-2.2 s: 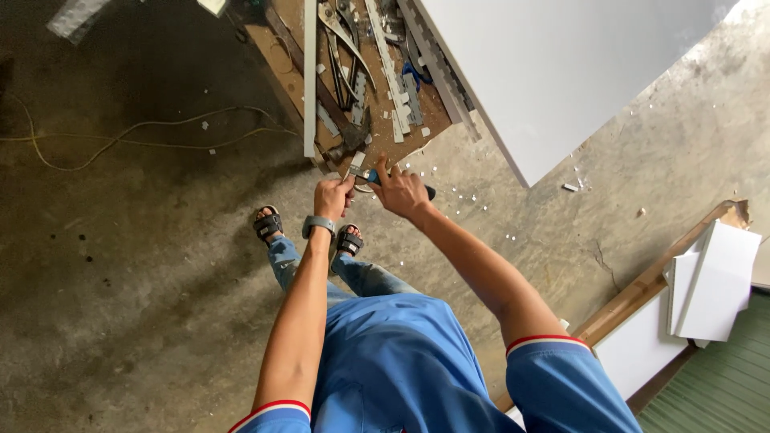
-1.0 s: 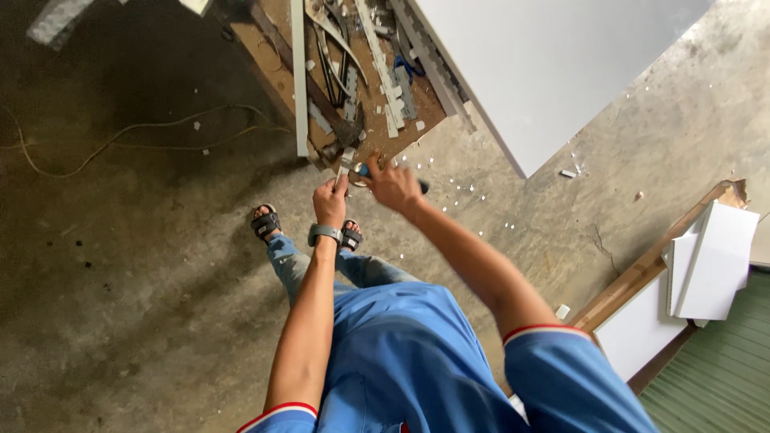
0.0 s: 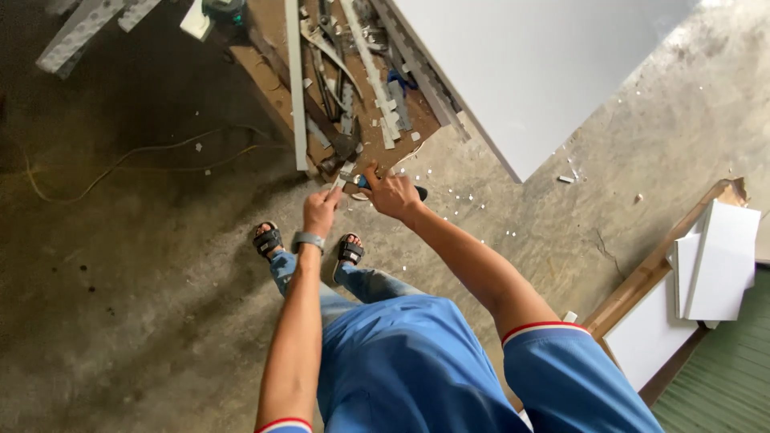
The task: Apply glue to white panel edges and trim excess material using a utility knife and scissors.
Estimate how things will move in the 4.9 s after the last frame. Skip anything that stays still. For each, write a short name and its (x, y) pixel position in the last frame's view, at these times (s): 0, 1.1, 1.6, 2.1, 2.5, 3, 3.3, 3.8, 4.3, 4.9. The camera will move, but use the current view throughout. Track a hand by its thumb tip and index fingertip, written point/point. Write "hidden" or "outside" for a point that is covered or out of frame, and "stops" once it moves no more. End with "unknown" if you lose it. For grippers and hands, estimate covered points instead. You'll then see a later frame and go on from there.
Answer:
small white plastic strip: (344, 174) (348, 153) (349, 155) (348, 156) (358, 188) (360, 157) (359, 159) (358, 159) (358, 157) (353, 168)
blue and black utility knife: (371, 183) (378, 169) (377, 169) (377, 168) (386, 149) (389, 163) (388, 163) (388, 165) (383, 169) (382, 163)
left hand: (338, 187)/(338, 207) (344, 166)/(353, 177) (343, 166)/(349, 180) (343, 172)/(346, 191) (353, 199)/(359, 214) (351, 163)/(349, 178) (347, 162)/(345, 176) (346, 161)/(336, 183) (348, 163)/(345, 181) (345, 174)/(345, 188)
right hand: (361, 188)/(372, 159) (366, 176)/(365, 143) (366, 172)/(369, 140) (365, 176)/(366, 144) (380, 154)/(380, 120) (377, 171)/(380, 135) (378, 172)/(378, 137) (377, 172)/(376, 137) (370, 175)/(377, 141) (378, 169)/(382, 140)

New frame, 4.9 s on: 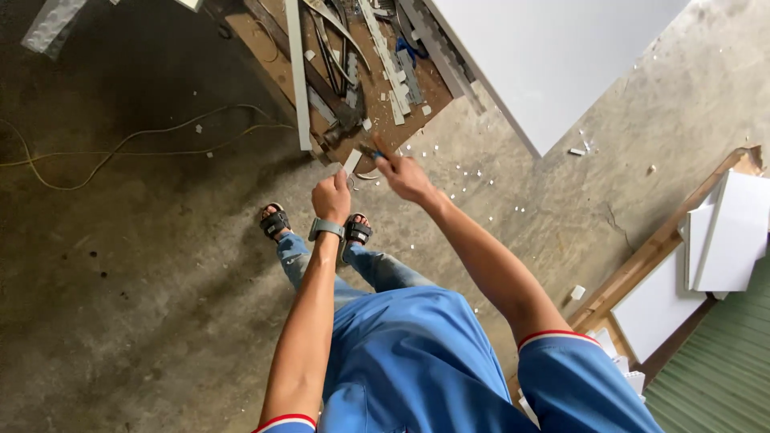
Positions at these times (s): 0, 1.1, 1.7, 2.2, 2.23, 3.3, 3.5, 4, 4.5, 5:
small white plastic strip: (350, 162) (346, 153) (344, 154) (354, 177) (355, 172) (352, 152) stops
left hand: (342, 170)/(343, 184) (340, 164)/(344, 175) (340, 163)/(341, 177) (348, 188)/(353, 203) (348, 185)/(353, 200) (345, 162)/(345, 175) stops
right hand: (377, 164)/(379, 133) (367, 181)/(369, 147) (362, 175)/(375, 138) (366, 168)/(370, 129) (368, 167)/(371, 131) (363, 175)/(375, 136) (362, 176)/(374, 137) (368, 169)/(378, 133) (363, 176)/(376, 137) (363, 176)/(374, 136)

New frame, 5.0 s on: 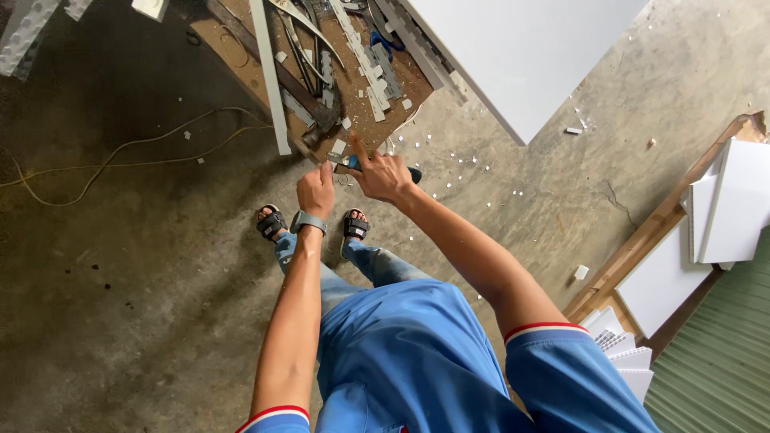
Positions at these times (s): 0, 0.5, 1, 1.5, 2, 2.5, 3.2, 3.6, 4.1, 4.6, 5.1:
small white plastic strip: (336, 152) (332, 149) (339, 159) (338, 151) (336, 156) (261, 193) outside outside outside outside outside
blue and black utility knife: (362, 164) (357, 165) (366, 149) (371, 163) (366, 166) (367, 95) (302, 68) stops
left hand: (328, 162)/(330, 175) (325, 161)/(332, 168) (333, 169)/(336, 186) (332, 162)/(333, 175) (332, 165)/(334, 178) (250, 211)/(265, 214) outside outside outside outside outside
right hand: (347, 172)/(355, 131) (341, 171)/(354, 129) (362, 157)/(370, 122) (360, 172)/(358, 131) (353, 173)/(354, 135) (363, 115)/(382, 83) (279, 10)/(272, 9) outside outside outside outside

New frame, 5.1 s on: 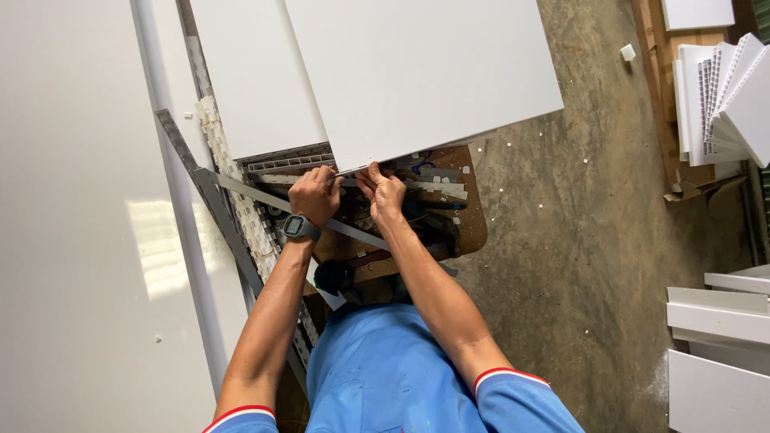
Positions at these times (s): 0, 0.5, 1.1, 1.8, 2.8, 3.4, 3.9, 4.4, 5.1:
small white plastic strip: (351, 171) (358, 160) (363, 156) hidden hidden hidden hidden hidden hidden
left hand: (338, 174)/(332, 174) (352, 162)/(340, 159) (351, 157)/(352, 129) (353, 161)/(344, 138) (348, 162)/(346, 139) (352, 163)/(345, 143) (341, 169)/(327, 148) (330, 168)/(322, 154) (352, 179)/(320, 159)
right hand: (374, 161)/(370, 165) (360, 168)/(359, 155) (357, 192)/(364, 158) (366, 151)/(380, 126) (370, 156)/(392, 129) (378, 160)/(386, 128) (414, 151)/(410, 112) (418, 155)/(404, 115) (424, 142)/(396, 124)

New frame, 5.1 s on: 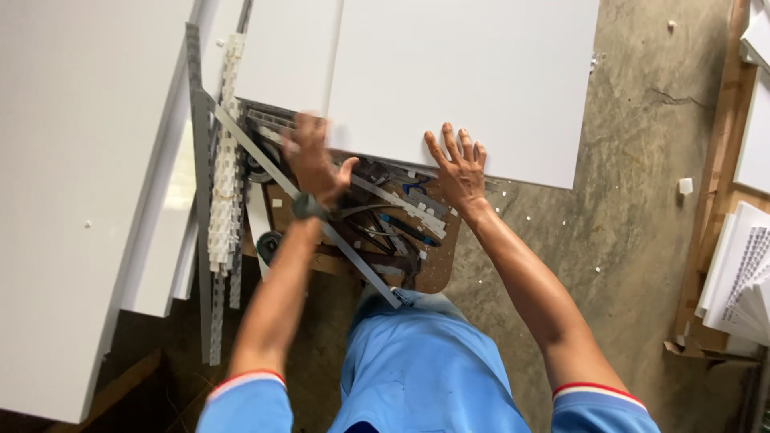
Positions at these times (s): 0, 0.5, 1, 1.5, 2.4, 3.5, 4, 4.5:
small white plastic strip: hidden (323, 153) (326, 162) (343, 160) (368, 139) hidden hidden hidden
large white panel: (460, 84) (449, 83) (452, 78) (487, 53) (559, 14) (507, 84) hidden hidden
left hand: (363, 165)/(342, 130) (346, 147)/(347, 158) (348, 154)/(350, 159) (363, 153)/(359, 164) (409, 136)/(396, 141) (488, 202)/(483, 196) unknown
right hand: (447, 167)/(428, 135) (447, 162)/(423, 126) (447, 166)/(426, 131) (572, 172)/(614, 149) (594, 165)/(590, 154) (554, 266)/(559, 253) (656, 335)/(655, 339) (752, 217)/(760, 212)

